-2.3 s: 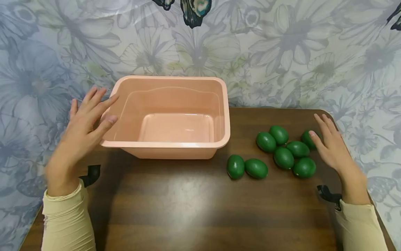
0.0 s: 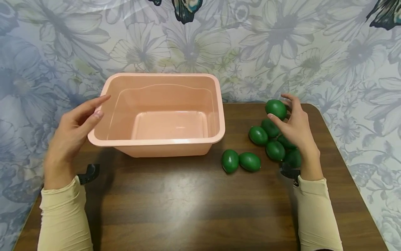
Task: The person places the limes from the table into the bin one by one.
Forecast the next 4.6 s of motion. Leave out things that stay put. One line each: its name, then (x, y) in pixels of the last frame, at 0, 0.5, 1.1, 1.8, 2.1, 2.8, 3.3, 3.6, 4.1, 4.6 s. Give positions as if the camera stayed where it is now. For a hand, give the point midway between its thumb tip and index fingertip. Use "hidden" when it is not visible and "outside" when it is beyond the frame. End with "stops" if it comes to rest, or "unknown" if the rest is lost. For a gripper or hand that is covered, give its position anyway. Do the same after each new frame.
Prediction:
green lime: (276, 109) (269, 106) (238, 96) (219, 94) (210, 85) (203, 96) (199, 114) stops
right hand: (270, 105) (263, 103) (233, 94) (212, 93) (202, 84) (199, 90) (202, 87) (207, 84) (214, 85) (238, 94)

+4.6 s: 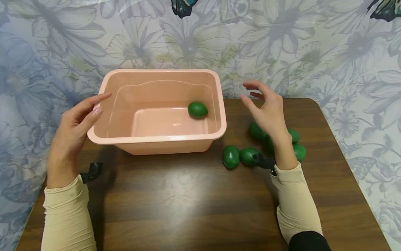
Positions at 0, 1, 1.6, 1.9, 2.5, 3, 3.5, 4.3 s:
green lime: (299, 153) (299, 153) (299, 153) (299, 153) (299, 153) (299, 157) (298, 160) (307, 152)
right hand: (238, 91) (275, 103) (310, 116) (306, 124) (298, 141) (295, 154) (292, 157) (300, 150)

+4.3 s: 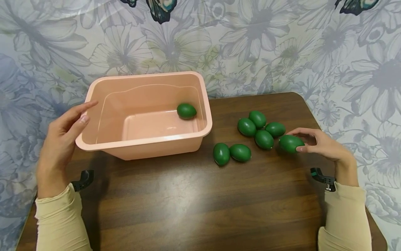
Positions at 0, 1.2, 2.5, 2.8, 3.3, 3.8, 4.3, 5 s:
green lime: (291, 144) (287, 109) (253, 81) (243, 74) (225, 70) (206, 69) (191, 73) (188, 129)
right hand: (286, 143) (283, 108) (249, 80) (239, 74) (221, 70) (202, 68) (187, 72) (188, 76)

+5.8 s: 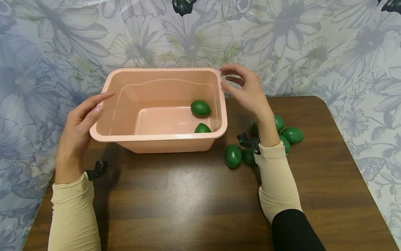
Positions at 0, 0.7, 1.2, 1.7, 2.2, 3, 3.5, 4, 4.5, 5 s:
green lime: (293, 135) (293, 135) (293, 135) (293, 135) (293, 135) (293, 135) (293, 135) (296, 134) (301, 132) (309, 121)
right hand: (216, 76) (236, 83) (247, 88) (263, 96) (272, 100) (293, 112) (287, 127) (283, 133) (289, 131) (300, 119)

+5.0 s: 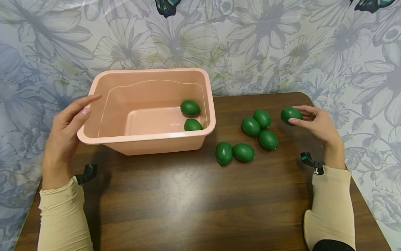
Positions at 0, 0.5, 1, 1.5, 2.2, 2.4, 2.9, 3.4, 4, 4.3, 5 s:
green lime: (291, 116) (291, 109) (282, 98) (264, 87) (251, 76) (242, 70) (226, 70) (200, 68) (188, 83) (189, 122) (189, 122)
right hand: (286, 115) (284, 108) (277, 98) (259, 87) (248, 74) (239, 69) (222, 69) (198, 68) (188, 75) (190, 75) (197, 74)

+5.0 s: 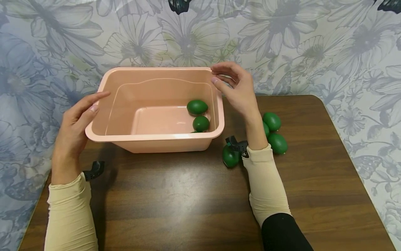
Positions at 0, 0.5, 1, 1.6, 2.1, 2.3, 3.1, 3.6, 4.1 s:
right hand: (209, 74) (219, 76) (231, 82) (259, 97) (267, 101) (271, 107) (277, 131) (271, 143) (270, 146)

